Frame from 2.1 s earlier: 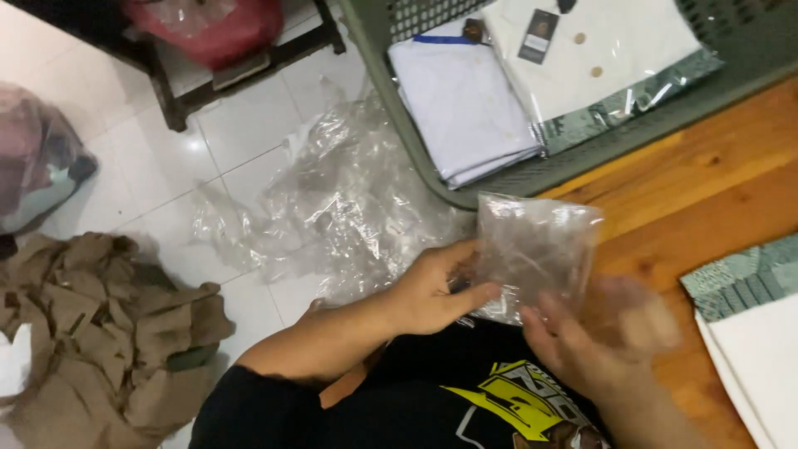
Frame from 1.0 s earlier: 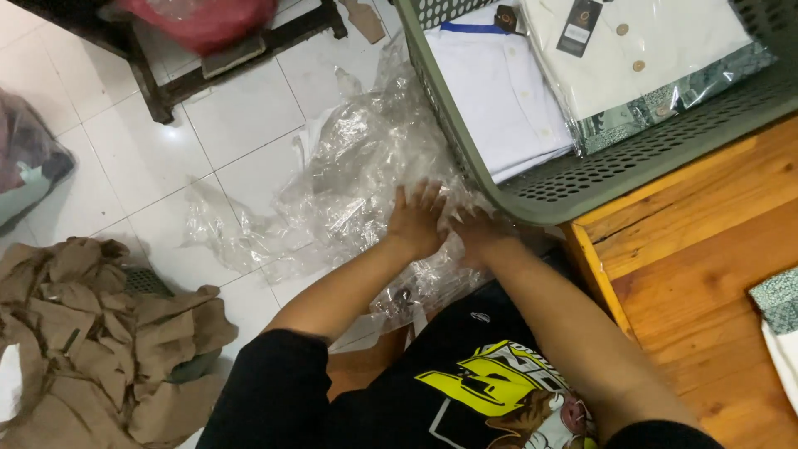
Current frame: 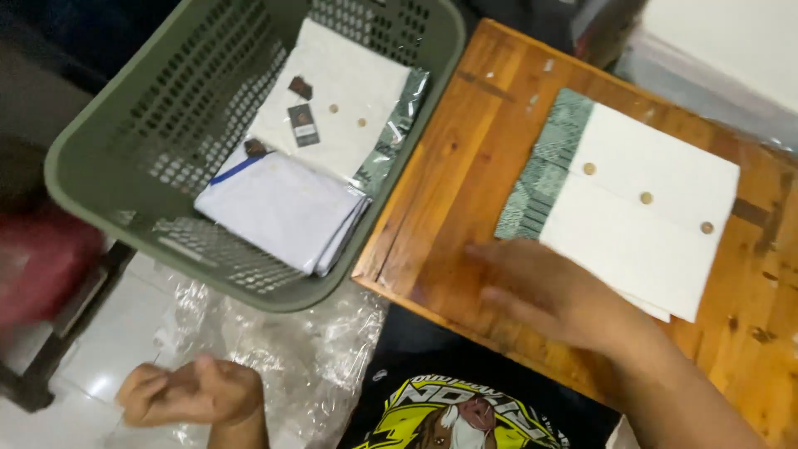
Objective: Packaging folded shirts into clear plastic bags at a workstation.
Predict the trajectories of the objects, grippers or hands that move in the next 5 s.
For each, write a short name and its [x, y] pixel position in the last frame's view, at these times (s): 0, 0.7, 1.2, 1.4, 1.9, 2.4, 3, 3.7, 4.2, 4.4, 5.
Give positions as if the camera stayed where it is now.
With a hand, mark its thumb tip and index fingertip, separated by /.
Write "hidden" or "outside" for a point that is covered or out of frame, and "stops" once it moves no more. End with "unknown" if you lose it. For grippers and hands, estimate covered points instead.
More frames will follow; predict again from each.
left hand: [203, 359]/[174, 389] [623, 211]/[619, 174] [625, 211]/[620, 177] [623, 211]/[619, 176] [604, 215]/[614, 173] [605, 214]/[613, 171] [605, 213]/[612, 170] [608, 212]/[613, 170] [615, 208]/[619, 170] [616, 206]/[620, 171] [637, 213]/[633, 173]
right hand: [490, 298]/[470, 257] [617, 256]/[622, 215] [766, 150]/[791, 128] [794, 130]/[794, 129] [762, 111]/[760, 121] [720, 85]/[728, 63] [723, 75]/[722, 92] [730, 91]/[724, 100] [747, 96]/[749, 90] [749, 89]/[751, 83] [742, 93]/[737, 87]

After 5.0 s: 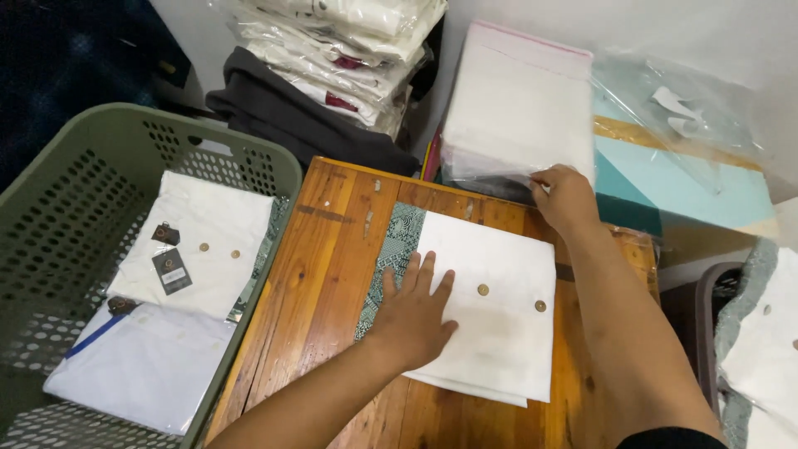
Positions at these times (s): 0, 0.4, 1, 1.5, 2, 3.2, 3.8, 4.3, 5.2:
clear plastic packaging bag: [519, 112] [530, 116] [534, 141] [530, 275] [476, 347] [478, 326] [453, 347] [462, 352] [459, 353]
left hand: [458, 318]/[454, 276] [533, 241]/[520, 209] [524, 216]/[498, 199] [535, 199]/[530, 162] [494, 254]/[490, 217] [316, 313]/[415, 332] [371, 303]/[367, 295] [400, 306]/[393, 301] [422, 268]/[413, 261]
right hand: [535, 184]/[532, 179] [534, 185]/[533, 180] [520, 219]/[526, 218] [490, 371]/[491, 371] outside [567, 292]/[568, 290] [541, 287]/[540, 281] [548, 312]/[560, 297] [461, 348]/[465, 313]

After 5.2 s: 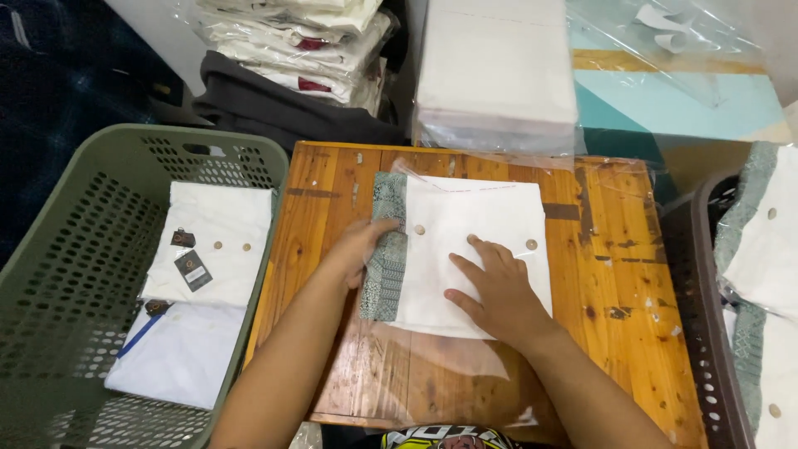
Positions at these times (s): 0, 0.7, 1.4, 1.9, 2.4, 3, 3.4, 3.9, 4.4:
white shirt with green patterned trim: [454, 256] [486, 265] [469, 265] [461, 288] [459, 295] stops
clear plastic packaging bag: [449, 297] [502, 378] [518, 372] [683, 344] [578, 256] [341, 170] [298, 164] [314, 175] [334, 177]
left hand: [400, 222]/[396, 220] [476, 345]/[497, 303] [463, 319]/[482, 276] [440, 369]/[483, 335] [451, 346]/[441, 212] [295, 202]/[301, 182] [264, 204]/[271, 184] [267, 205]/[275, 187] [275, 201]/[287, 180]
right hand: [448, 291]/[451, 260] [436, 314]/[441, 273] [515, 316]/[502, 303] [700, 319]/[720, 321] [482, 254]/[497, 218] [447, 198]/[461, 180] [437, 199]/[445, 176] [434, 241]/[431, 254] [424, 306]/[425, 272]

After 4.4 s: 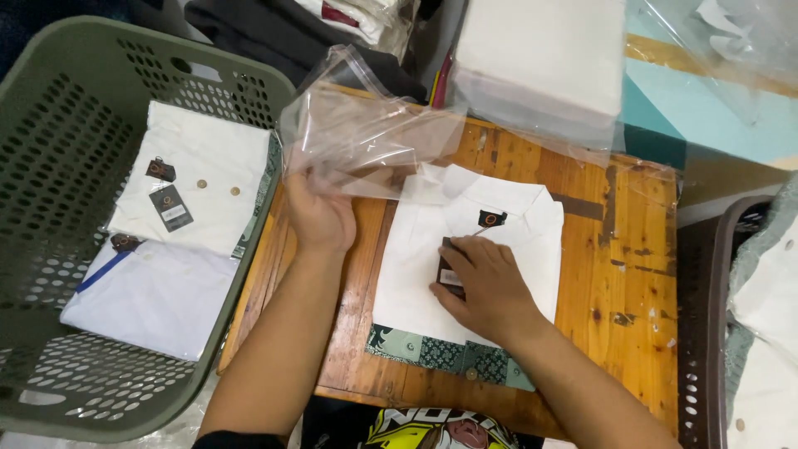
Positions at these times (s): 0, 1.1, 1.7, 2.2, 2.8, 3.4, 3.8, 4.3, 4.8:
clear plastic packaging bag: [368, 131] [486, 247] [507, 259] [496, 282] [562, 245] [516, 190] [531, 154] [492, 179] [474, 219]
left hand: [295, 147]/[311, 124] [435, 218]/[447, 226] [504, 258]/[484, 198] [502, 249]/[493, 230] [530, 306]/[508, 202] [496, 160]/[502, 133] [422, 143]/[393, 106] [418, 175]/[412, 165] [385, 239]/[395, 220]
right hand: [437, 286]/[441, 250] [565, 199]/[564, 192] [559, 262]/[561, 228] [551, 295]/[536, 268] [627, 294]/[616, 282] [646, 272]/[654, 256] [577, 234]/[567, 237] [528, 264]/[523, 259] [582, 178]/[578, 181]

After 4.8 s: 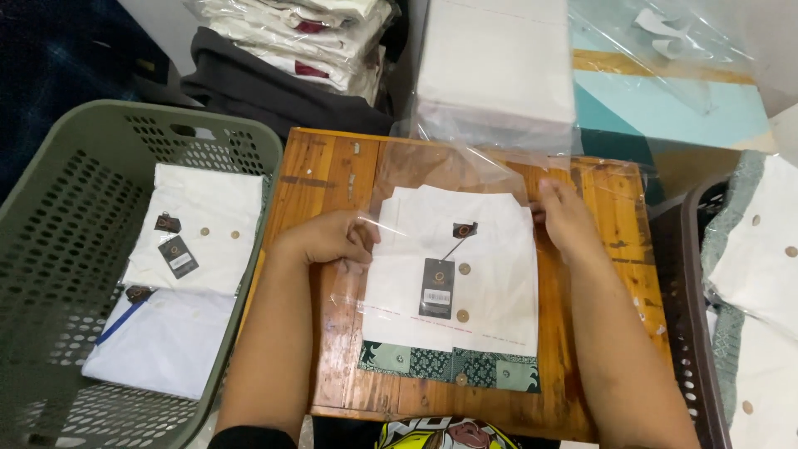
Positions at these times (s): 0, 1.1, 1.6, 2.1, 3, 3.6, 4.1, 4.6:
white shirt with green patterned trim: [451, 289] [451, 289] [451, 289] [451, 289] [452, 287] [455, 285] [478, 284] [476, 290]
clear plastic packaging bag: [449, 231] [461, 158] [461, 157] [461, 144] [456, 130] [471, 126] [475, 119] [462, 131]
left hand: [368, 260]/[377, 241] [383, 214]/[379, 164] [388, 214]/[387, 180] [397, 204]/[385, 176] [398, 220]/[394, 192] [405, 219]/[402, 192] [414, 228]/[402, 209] [421, 218]/[405, 199]
right hand: [541, 179]/[543, 183] [530, 171]/[568, 132] [536, 226]/[550, 193] [543, 205]/[544, 192] [497, 243]/[536, 228] [497, 242]/[526, 209] [503, 223]/[504, 189] [401, 267]/[450, 228]

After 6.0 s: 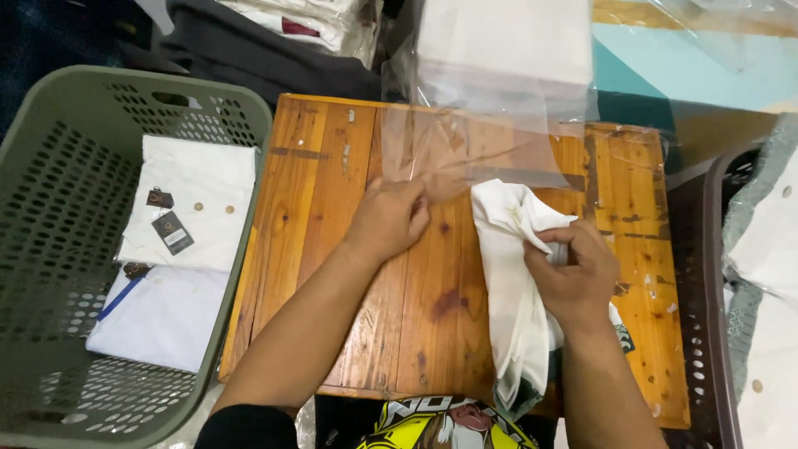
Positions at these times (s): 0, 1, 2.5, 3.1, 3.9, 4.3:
white shirt with green patterned trim: [530, 289] [519, 302] [477, 286] [487, 283] [489, 279] [494, 280]
clear plastic packaging bag: [471, 112] [500, 131] [491, 122] [466, 128] [486, 141] [490, 148]
left hand: [423, 207]/[419, 206] [441, 202]/[445, 200] [456, 216]/[470, 207] [420, 214]/[432, 182] [422, 205]/[386, 170] [423, 218]/[390, 168]
right hand: [528, 240]/[541, 242] [509, 260]/[511, 259] [515, 218]/[526, 196] [595, 197]/[610, 189] [545, 177]/[549, 180] [539, 201]/[547, 186]

